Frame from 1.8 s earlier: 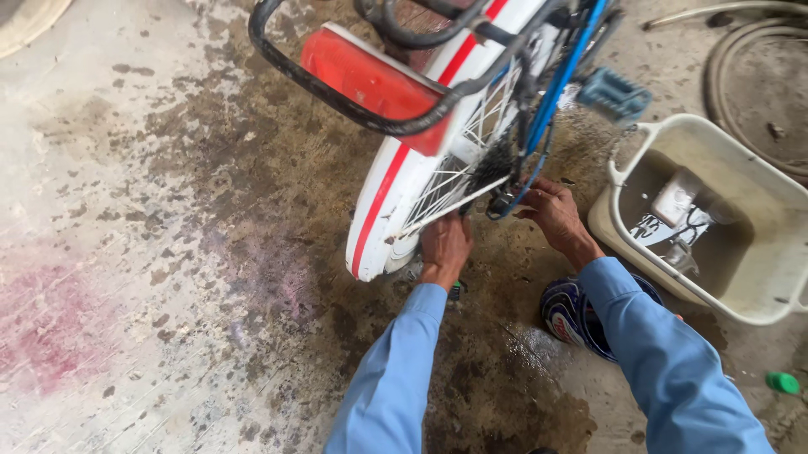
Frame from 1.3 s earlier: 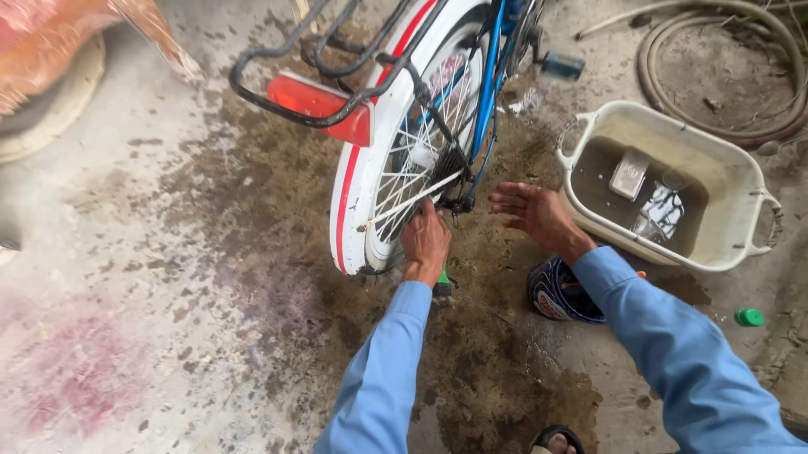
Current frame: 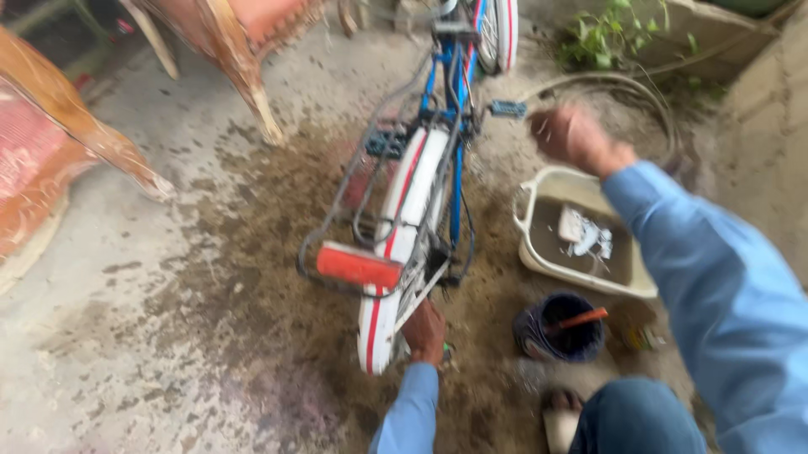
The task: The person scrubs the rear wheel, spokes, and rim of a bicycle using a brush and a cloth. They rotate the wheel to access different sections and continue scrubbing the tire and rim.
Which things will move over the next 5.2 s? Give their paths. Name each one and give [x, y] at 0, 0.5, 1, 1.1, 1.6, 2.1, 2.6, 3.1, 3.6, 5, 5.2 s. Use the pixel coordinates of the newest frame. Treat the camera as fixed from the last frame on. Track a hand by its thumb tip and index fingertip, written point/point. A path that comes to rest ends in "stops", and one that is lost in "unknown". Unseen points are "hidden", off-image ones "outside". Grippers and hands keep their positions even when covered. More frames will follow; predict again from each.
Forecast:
blue bicycle with white fenders: [427, 170] [438, 172] [428, 170] [428, 167] [418, 170] [417, 171] [417, 173] [413, 172] [417, 175] [396, 187] [396, 185]
left hand: [434, 295]/[422, 284] [447, 289]/[433, 283] [452, 291]/[444, 292] [451, 292]/[443, 294] [450, 293]/[441, 303] [445, 294]/[438, 300] [448, 291]/[440, 292] [447, 299]/[435, 289] [447, 290]/[441, 286] stops
right hand: [539, 117]/[543, 116] [492, 141]/[483, 141] [486, 139]/[477, 135] [485, 140]/[477, 132] [482, 136]/[481, 123] [494, 94]/[496, 87] [488, 138]/[477, 132] [482, 126]/[478, 125] [485, 107]/[475, 107] [505, 118]/[501, 114] [473, 153]/[467, 153]

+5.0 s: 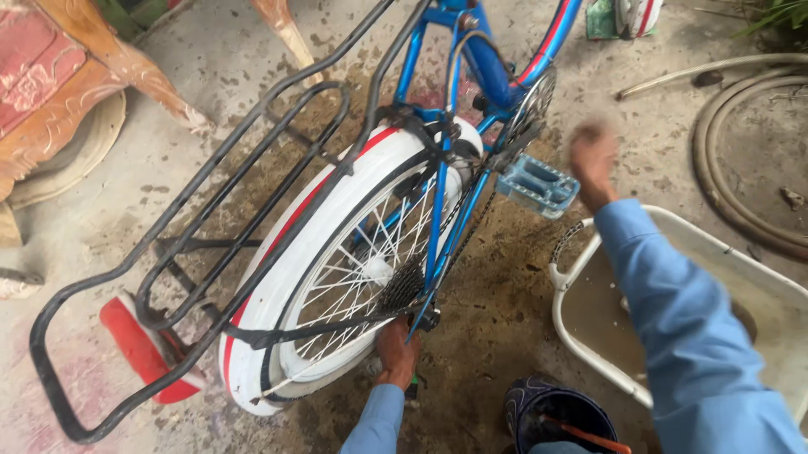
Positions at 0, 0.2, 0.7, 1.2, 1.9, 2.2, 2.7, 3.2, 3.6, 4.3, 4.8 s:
left hand: [411, 328]/[409, 319] [412, 327]/[409, 321] [412, 328]/[407, 326] [413, 338]/[409, 343] [414, 339]/[408, 343] [412, 340]/[405, 342] [413, 339]/[405, 346] [416, 341]/[408, 346] [417, 345]/[409, 350] [416, 340]/[409, 338] [417, 343]/[408, 347]
right hand: [572, 133]/[570, 124] [515, 169]/[507, 166] [541, 143]/[533, 146] [553, 110]/[548, 111] [555, 96]/[548, 94] [553, 100]/[547, 96] [552, 102]/[547, 99] [554, 101]/[548, 101] [556, 90]/[549, 93] stops

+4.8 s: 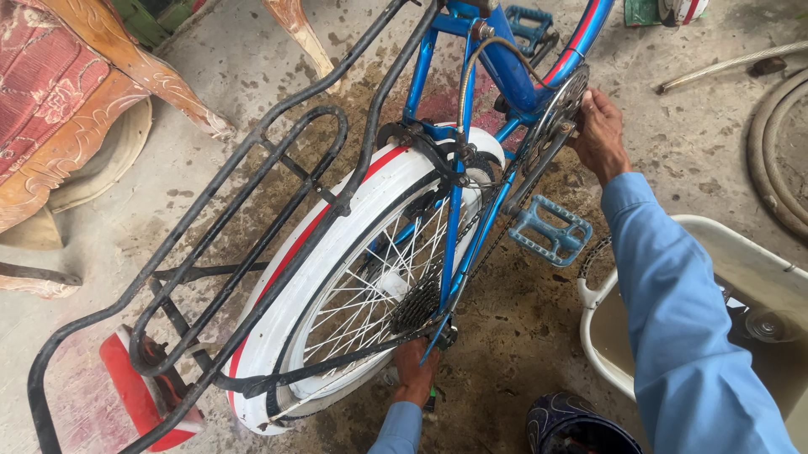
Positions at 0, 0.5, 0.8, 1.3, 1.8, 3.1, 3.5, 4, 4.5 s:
blue bicycle with white fenders: [422, 195] [421, 195] [424, 196] [423, 194] [421, 193] [418, 191] [420, 191] [432, 175] [409, 208]
left hand: [435, 351]/[426, 355] [434, 350]/[426, 347] [436, 352]/[427, 358] [431, 346]/[428, 349] [436, 335]/[433, 334] [437, 371]/[421, 363] [427, 378]/[414, 378] outside/[340, 453] [248, 399]/[174, 391]
right hand: [589, 91]/[574, 88] [588, 95]/[571, 101] [597, 78]/[582, 85] [592, 59]/[577, 61] [569, 76]/[568, 90] [651, 111]/[681, 63] [648, 109]/[672, 75] [656, 103]/[667, 76] [667, 99]/[683, 66]

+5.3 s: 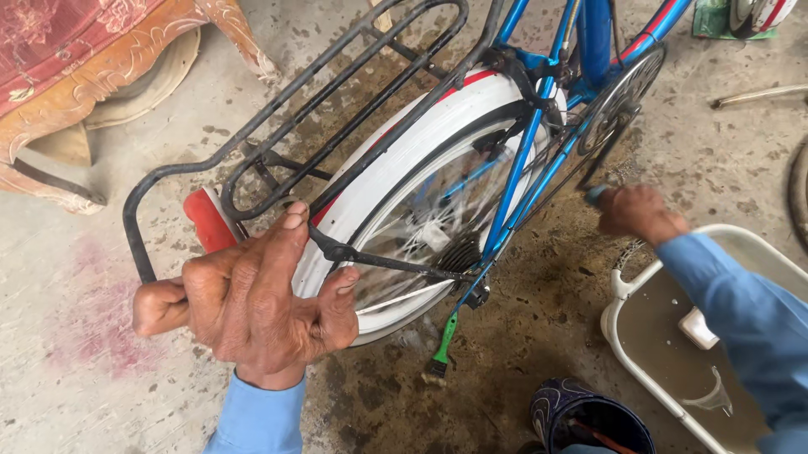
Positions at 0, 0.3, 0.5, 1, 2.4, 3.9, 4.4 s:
blue bicycle with white fenders: [480, 141] [485, 140] [489, 143] [498, 138] [450, 154] [460, 141] [460, 141]
small grey cloth: hidden hidden hidden hidden hidden [578, 400] [538, 396]
left hand: [339, 259]/[293, 216] [352, 273]/[306, 221] [358, 279]/[314, 227] [358, 294]/[311, 236] [320, 347]/[295, 299] [556, 387]/[562, 383] [537, 369]/[544, 371]
right hand: [616, 220]/[623, 213] [619, 191]/[649, 192] [717, 65]/[743, 52] [708, 72]/[768, 18] [551, 361]/[551, 358] [567, 407]/[564, 395] [537, 410]/[544, 379]

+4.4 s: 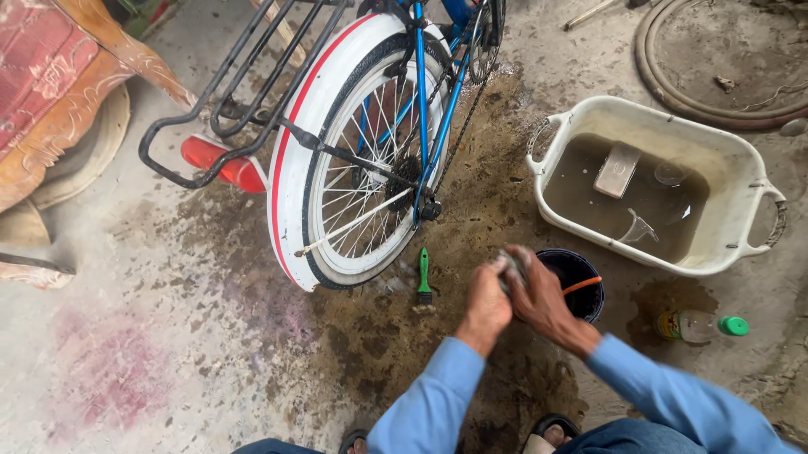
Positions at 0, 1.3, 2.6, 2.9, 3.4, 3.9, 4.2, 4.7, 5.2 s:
small grey cloth: [509, 269] [447, 137] [444, 169] [460, 145] [444, 172] [457, 120] [449, 134] [443, 168] [433, 209]
left hand: [504, 255]/[509, 253] [390, 205]/[385, 213] [390, 208]/[384, 201] [389, 206]/[384, 200] [387, 213]/[384, 199] [386, 207]/[383, 199] [389, 205]/[386, 197] [384, 221]/[381, 203] [383, 219]/[384, 206]
right hand: [508, 272]/[506, 247] [445, 138]/[446, 143] [436, 167]/[439, 166] [451, 144]/[452, 142] [445, 169]/[441, 174] [453, 117]/[444, 124] [456, 115]/[440, 118] [443, 165]/[449, 169] [423, 216]/[427, 217]

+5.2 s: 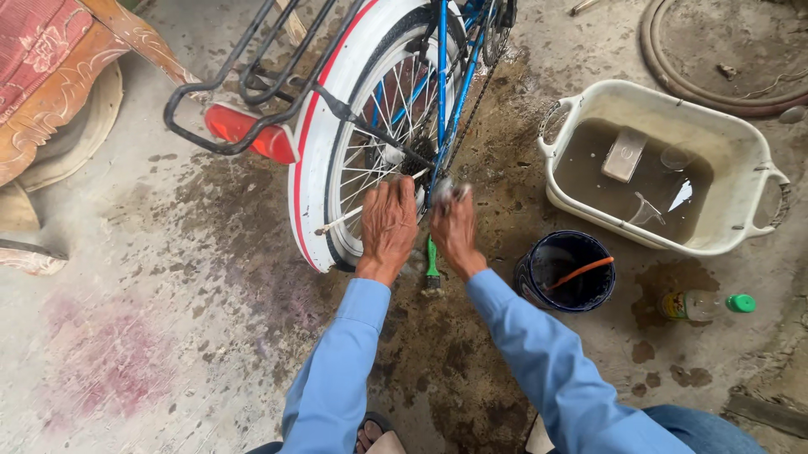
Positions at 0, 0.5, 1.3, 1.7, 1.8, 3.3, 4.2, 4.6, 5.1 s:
small grey cloth: [448, 190] [455, 175] [444, 217] [436, 235] [417, 246] [415, 201] [404, 202] [386, 244] [400, 242]
left hand: [404, 197]/[406, 184] [402, 204]/[406, 185] [410, 210]/[414, 191] [426, 241]/[414, 218] [413, 245]/[395, 237] [379, 250]/[369, 255] [366, 240]/[365, 240] stops
right hand: [439, 197]/[442, 198] [451, 175]/[457, 173] [439, 211]/[436, 215] [438, 222]/[436, 221] [429, 229]/[420, 231] [406, 190]/[419, 188] [392, 218]/[391, 209] [384, 253]/[380, 245] [387, 242]/[383, 232]

